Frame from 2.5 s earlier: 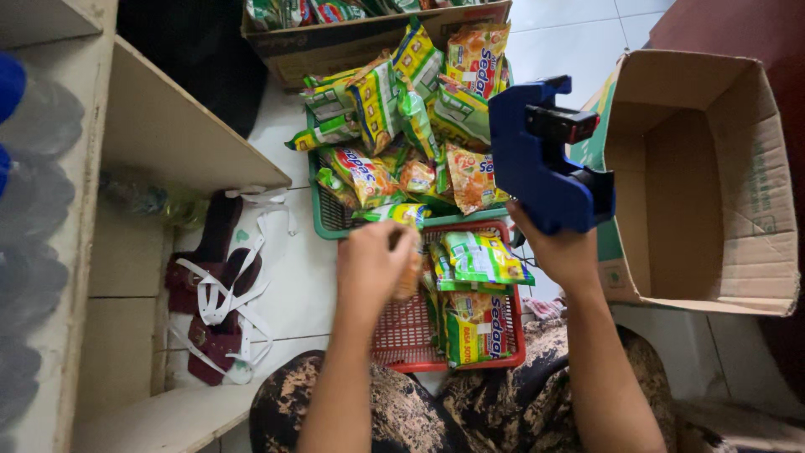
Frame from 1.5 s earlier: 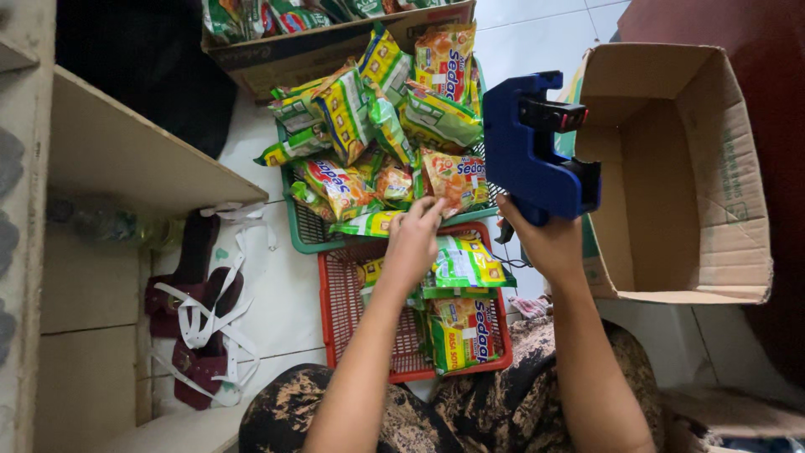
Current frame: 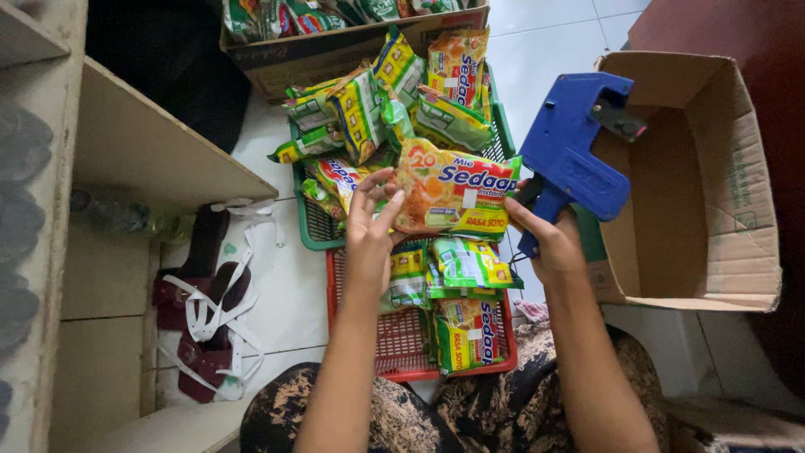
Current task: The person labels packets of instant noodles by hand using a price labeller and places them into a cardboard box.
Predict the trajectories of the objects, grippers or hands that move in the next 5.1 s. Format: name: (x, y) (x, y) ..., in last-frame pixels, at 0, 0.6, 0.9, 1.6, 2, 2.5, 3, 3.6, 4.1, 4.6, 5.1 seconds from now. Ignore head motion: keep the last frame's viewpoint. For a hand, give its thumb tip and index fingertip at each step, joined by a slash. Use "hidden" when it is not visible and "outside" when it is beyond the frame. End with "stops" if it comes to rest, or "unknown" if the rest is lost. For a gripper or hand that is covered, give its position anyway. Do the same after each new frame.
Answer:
blue price labeller: (572, 148) (570, 152) (567, 151) (557, 152) (483, 186) (456, 206) (501, 168) (520, 166) (520, 165) (528, 161) (548, 151)
Mie Sedaap noodle packet: (455, 191) (450, 206) (451, 206) (425, 194) (392, 183) (372, 178) (361, 224) (374, 275) (398, 288) stops
Mie Sedaap noodle packet: (378, 224) (378, 224) (378, 224) (378, 224) (378, 224) (378, 224) (378, 224) (378, 224) (385, 227) (403, 203) (433, 214)
left hand: (395, 197)/(388, 177) (413, 205)/(418, 200) (409, 204)/(419, 202) (383, 195)/(395, 193) (359, 191)/(370, 183) (354, 188)/(365, 181) (352, 218)/(343, 214) (364, 271)/(356, 266) (391, 248)/(383, 226) (374, 213)/(384, 192) (384, 199)/(396, 207)
right hand: (513, 202)/(521, 187) (501, 213)/(520, 195) (502, 213)/(519, 195) (502, 211)/(513, 194) (462, 241)/(469, 229) (446, 252)/(453, 236) (479, 224)/(491, 209) (491, 221)/(499, 213) (495, 217)/(506, 207) (498, 216)/(508, 205) (497, 213)/(508, 197)

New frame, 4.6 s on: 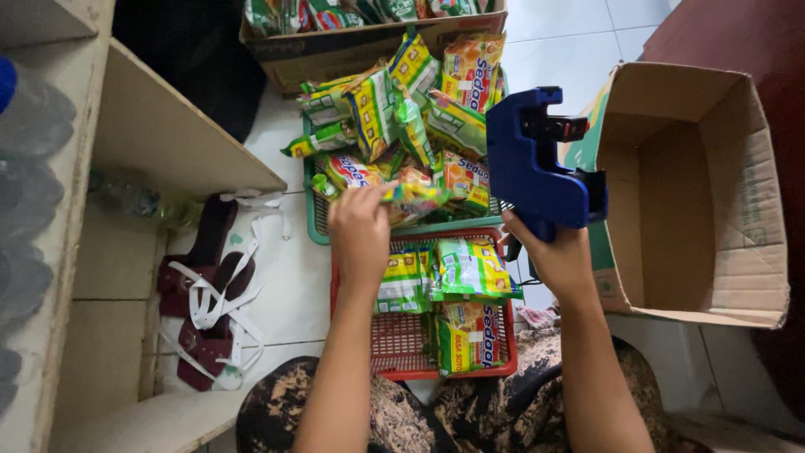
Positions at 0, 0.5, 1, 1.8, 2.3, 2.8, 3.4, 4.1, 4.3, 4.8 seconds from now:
blue price labeller: (541, 164) (562, 154) (559, 154) (574, 151) (494, 181) (463, 201) (511, 172) (561, 156) (560, 158) (553, 162)
Mie Sedaap noodle packet: (413, 198) (440, 211) (444, 217) (442, 199) (389, 172) (372, 173) (368, 233) (422, 273) stops
left hand: (382, 206)/(393, 186) (392, 193)/(403, 202) (395, 196)/(407, 198) (398, 199)/(403, 194) (357, 184)/(362, 175) (352, 185)/(356, 174) (366, 223)/(362, 227) (434, 204)/(429, 175) (438, 204)/(434, 173) (430, 194)/(427, 192)
right hand: (506, 217)/(518, 207) (506, 214)/(517, 199) (503, 219)/(518, 198) (519, 205)/(526, 192) (480, 237)/(493, 223) (449, 245)/(460, 239) (486, 224)/(502, 207) (522, 206)/(532, 200) (522, 208)/(531, 203) (517, 209)/(527, 205)

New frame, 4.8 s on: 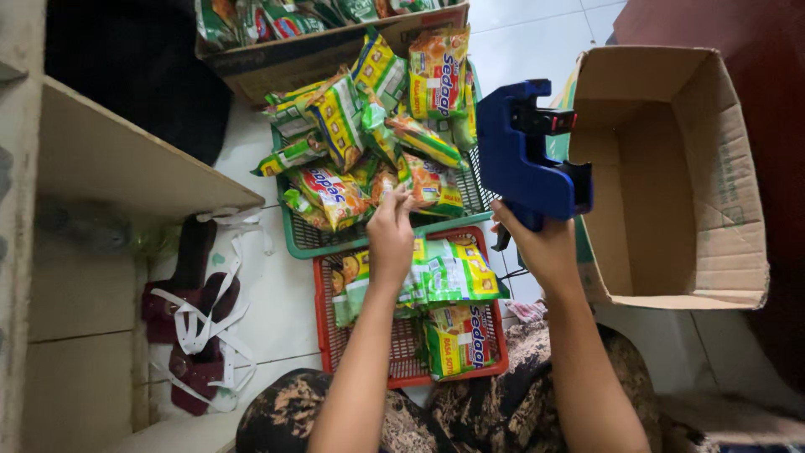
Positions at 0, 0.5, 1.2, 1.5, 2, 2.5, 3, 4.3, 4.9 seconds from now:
blue price labeller: (528, 156) (538, 151) (563, 146) (551, 149) (546, 146) (549, 147) (571, 144) (453, 217) (483, 244)
Mie Sedaap noodle packet: (431, 186) (425, 186) (458, 215) (442, 224) (443, 228) (444, 228) (453, 223) (369, 221) (380, 333)
left hand: (408, 197)/(405, 195) (353, 214)/(360, 212) (394, 206)/(402, 191) (394, 207)/(395, 192) (388, 205)/(392, 189) (383, 202)/(392, 197) (402, 214)/(410, 208) (326, 223)/(342, 223) (384, 303)/(381, 284)
right hand: (495, 206)/(505, 201) (487, 210)/(503, 195) (503, 214)/(521, 185) (494, 219)/(526, 182) (498, 211)/(510, 191) (505, 204)/(521, 187) (521, 195)/(533, 183) (448, 275)/(464, 257) (468, 298)/(482, 276)

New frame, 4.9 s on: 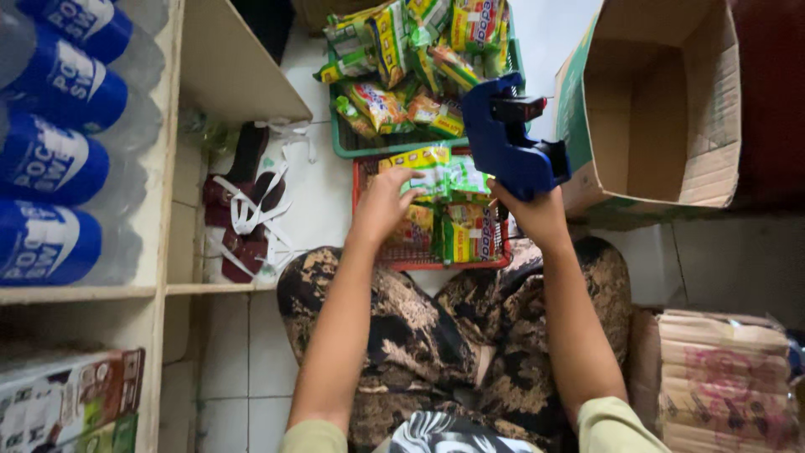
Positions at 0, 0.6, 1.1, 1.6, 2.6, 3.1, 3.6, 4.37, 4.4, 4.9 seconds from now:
blue price labeller: (509, 138) (518, 85) (508, 86) (546, 81) (564, 69) (547, 75) (554, 77) (551, 73) (550, 74) (469, 118)
Mie Sedaap noodle packet: (377, 106) (379, 99) (389, 100) (473, 124) (461, 113) (460, 122) (465, 123) (439, 110) (434, 107) (408, 97)
left hand: (421, 191)/(420, 176) (401, 121)/(394, 96) (400, 123)/(406, 99) (460, 147)/(476, 126) (437, 120)/(437, 121) (435, 132)/(434, 120) (430, 114)/(434, 114) (403, 105)/(413, 112) (398, 104)/(408, 110) (384, 97)/(394, 113)
right hand: (492, 183)/(505, 168) (493, 124)/(490, 130) (491, 128)/(485, 136) (530, 109)/(522, 117) (507, 118)/(519, 108) (502, 122)/(512, 114) (506, 130)/(519, 118) (509, 123)/(518, 115) (509, 123)/(518, 115) (464, 152)/(469, 138)

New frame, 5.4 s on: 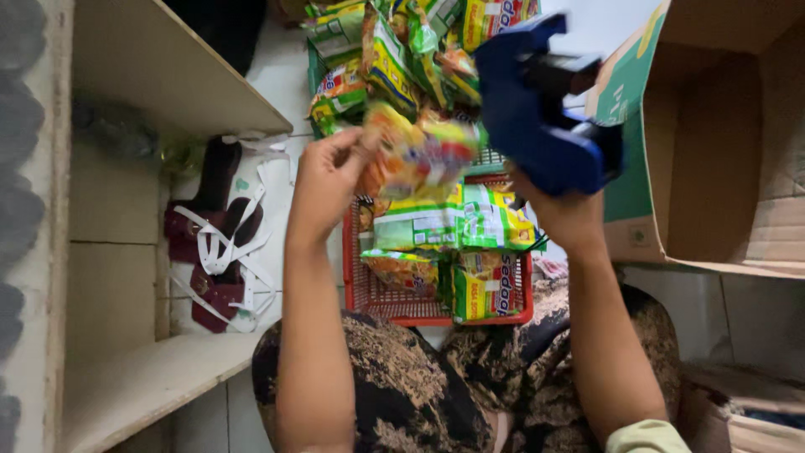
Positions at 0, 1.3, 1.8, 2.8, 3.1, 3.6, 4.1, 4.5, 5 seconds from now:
blue price labeller: (545, 111) (574, 97) (570, 97) (599, 85) (610, 86) (601, 78) (623, 82) (633, 83) (609, 80)
Mie Sedaap noodle packet: (419, 156) (403, 290) stops
Mie Sedaap noodle packet: (446, 124) (446, 124) (457, 122) (494, 119) (495, 130) (478, 150) (482, 164) (491, 154) (434, 106)
left hand: (378, 137)/(387, 146) (415, 148)/(404, 132) (420, 148)/(422, 130) (422, 147)/(418, 120) (423, 128)/(434, 110) (415, 125)/(429, 128) (422, 130)/(437, 134) (432, 130)/(443, 128) (378, 114)/(387, 109)
right hand: (510, 171)/(525, 153) (533, 151)/(546, 142) (531, 150)/(544, 137) (539, 141)/(541, 128) (543, 150)/(550, 128) (533, 156)/(553, 132) (539, 157)/(560, 133) (548, 149)/(576, 127) (543, 144)/(550, 135)

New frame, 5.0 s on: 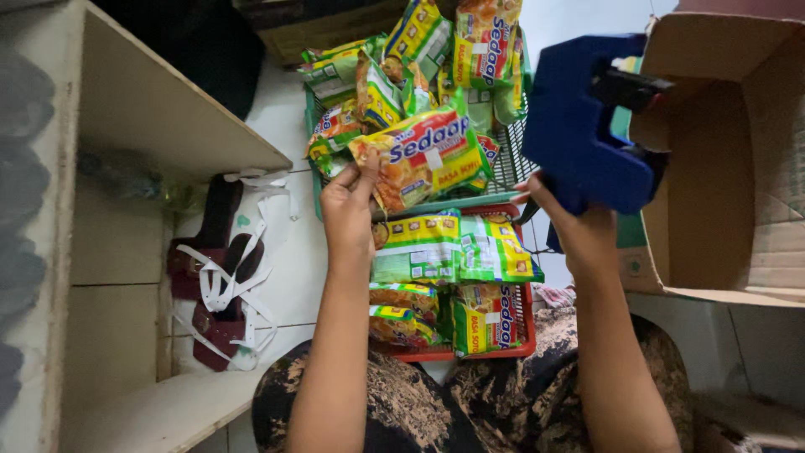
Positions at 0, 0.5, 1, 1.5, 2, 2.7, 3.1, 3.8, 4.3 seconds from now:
blue price labeller: (591, 123) (494, 171) (469, 193) (529, 150) (549, 138) (569, 134) (560, 137) (571, 130) (582, 126)
Mie Sedaap noodle packet: (421, 155) (389, 147) (382, 162) (356, 214) hidden hidden hidden hidden hidden
Mie Sedaap noodle packet: (463, 148) (463, 148) (463, 148) (463, 148) (463, 148) (463, 154) (456, 156) (465, 176) (462, 200)
left hand: (372, 159)/(380, 153) (344, 157)/(356, 151) (351, 163)/(363, 163) (350, 186)/(340, 176) (422, 236)/(405, 218) (424, 165)/(431, 152) (428, 182)/(436, 155) (408, 191)/(416, 183) (418, 192)/(420, 180)
right hand: (532, 184)/(539, 175) (471, 223)/(481, 213) (464, 235)/(470, 220) (506, 205)/(508, 194) (516, 194)/(525, 181) (530, 183)/(538, 176) (526, 187)/(530, 184) (513, 185)/(537, 172) (510, 193)/(549, 161)

